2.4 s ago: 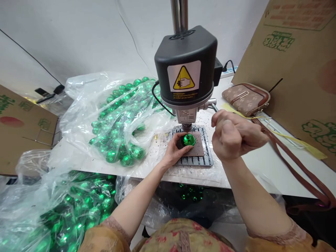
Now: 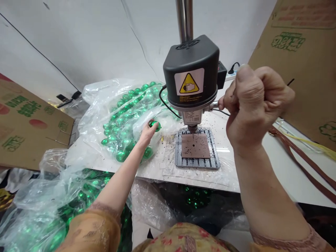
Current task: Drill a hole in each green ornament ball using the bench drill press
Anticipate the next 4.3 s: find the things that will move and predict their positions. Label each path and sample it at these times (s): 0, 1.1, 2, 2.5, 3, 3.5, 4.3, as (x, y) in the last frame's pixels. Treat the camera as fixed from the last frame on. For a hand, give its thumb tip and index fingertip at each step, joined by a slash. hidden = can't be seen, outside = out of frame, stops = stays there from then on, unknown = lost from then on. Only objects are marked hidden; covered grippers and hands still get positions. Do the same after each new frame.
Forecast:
shiny green ornament ball: hidden (197, 142) (196, 141) (196, 140) (197, 141) (203, 202) hidden
right hand: (243, 67)/(241, 104) (247, 65)/(244, 103) (236, 105)/(241, 130) (230, 115)/(238, 137) (235, 102)/(241, 130) (240, 73)/(247, 102) (240, 72)/(242, 106)

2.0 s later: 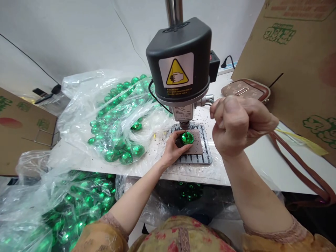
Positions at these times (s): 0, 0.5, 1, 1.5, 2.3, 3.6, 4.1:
shiny green ornament ball: (187, 139) (188, 138) (189, 139) (195, 201) hidden hidden hidden
shiny green ornament ball: (136, 126) (136, 126) (136, 126) (136, 126) hidden (183, 136) (188, 138)
left hand: (193, 144)/(185, 132) (193, 144)/(185, 132) (192, 143)/(185, 132) (194, 208)/(201, 202) (144, 126)/(143, 122) (184, 136)/(180, 126) (189, 140)/(183, 129)
right hand: (229, 99)/(233, 127) (222, 111)/(230, 134) (228, 96)/(234, 128) (235, 59)/(241, 97) (235, 60)/(235, 101) (237, 68)/(236, 105) (238, 65)/(237, 105)

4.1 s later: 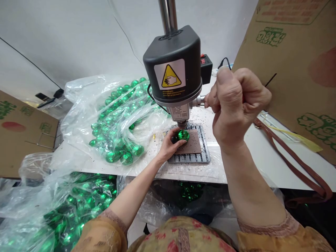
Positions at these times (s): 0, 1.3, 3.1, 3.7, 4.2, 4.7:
clear plastic bag of green balls: (120, 121) (120, 121) (120, 121) (120, 121) (122, 124) (116, 112)
metal drill press feed lever: (205, 101) (205, 103) hidden hidden hidden (195, 103)
left hand: (187, 140)/(182, 130) (191, 144)/(184, 133) (192, 199)/(195, 194) (127, 179)/(112, 178) (78, 123)/(87, 126) (59, 89)/(65, 89)
right hand: (221, 70)/(226, 104) (214, 109)/(226, 132) unknown

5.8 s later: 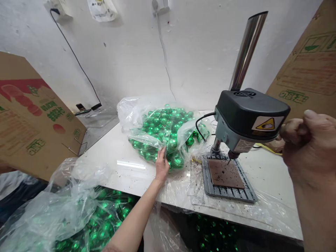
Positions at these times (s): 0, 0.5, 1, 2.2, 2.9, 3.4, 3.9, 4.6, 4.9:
shiny green ornament ball: hidden hidden hidden hidden hidden hidden (179, 139) (193, 154) (206, 162)
left hand: (165, 158)/(166, 146) (170, 163)/(169, 156) (172, 149)/(173, 143) (173, 159)/(173, 160) (169, 158)/(168, 139) (172, 153)/(167, 133) (177, 140)/(182, 137) (187, 150)/(186, 146) (204, 157)/(202, 157)
right hand: (300, 114)/(311, 139) (300, 116)/(312, 138) (300, 117)/(312, 139) (307, 114)/(308, 136) (308, 115)/(310, 137) (307, 116)/(308, 137) (307, 116)/(307, 138) (311, 115)/(309, 137) (311, 115)/(312, 137)

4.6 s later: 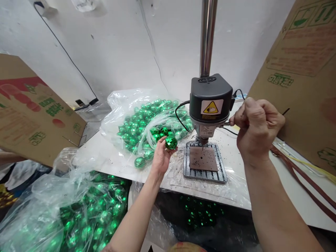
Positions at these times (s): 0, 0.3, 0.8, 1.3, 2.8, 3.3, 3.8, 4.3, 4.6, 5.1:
shiny green ornament ball: (171, 143) (183, 149) (195, 148) (200, 150) (204, 154) (204, 154) (204, 154) (203, 154) (203, 153) (208, 213)
left hand: (164, 139)/(167, 135) (179, 144)/(181, 145) (196, 147)/(191, 143) (203, 151)/(197, 144) (207, 159)/(201, 148) (207, 159)/(202, 148) (207, 160)/(201, 148) (207, 159)/(201, 148) (208, 158)/(201, 148) (208, 224)/(221, 226)
right hand: (247, 100)/(247, 121) (246, 100)/(250, 121) (257, 95)/(252, 120) (260, 96)/(253, 119) (244, 117)/(250, 138) (240, 123)/(251, 143) (237, 133)/(250, 150) (235, 140)/(246, 154) (241, 109)/(245, 130) (246, 101)/(249, 123)

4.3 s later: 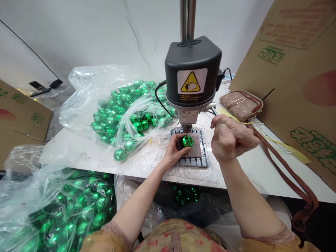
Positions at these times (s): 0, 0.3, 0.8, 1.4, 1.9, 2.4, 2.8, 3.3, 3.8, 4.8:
shiny green ornament ball: (187, 142) (187, 141) (191, 198) hidden hidden hidden hidden hidden hidden hidden
shiny green ornament ball: hidden hidden hidden (142, 125) (167, 135) (180, 138) (184, 140) (187, 142) stops
metal drill press feed lever: (215, 113) (217, 108) (217, 108) (215, 108) (218, 107) (219, 107) (220, 107) (219, 108) (217, 110) (216, 113)
left hand: (191, 147)/(186, 136) (192, 146)/(185, 136) (190, 207)/(202, 208) (141, 130)/(143, 124) (162, 130)/(166, 127) (184, 141)/(179, 131) (188, 144)/(183, 133) (192, 146)/(187, 134) stops
right hand: (219, 129)/(230, 144) (230, 86)/(232, 117) (239, 74)/(238, 107) (238, 80)/(238, 112) (238, 80)/(236, 112) (240, 80)/(236, 113) (241, 78)/(235, 113) (236, 90)/(236, 120) (233, 104)/(236, 131) (221, 125)/(230, 143)

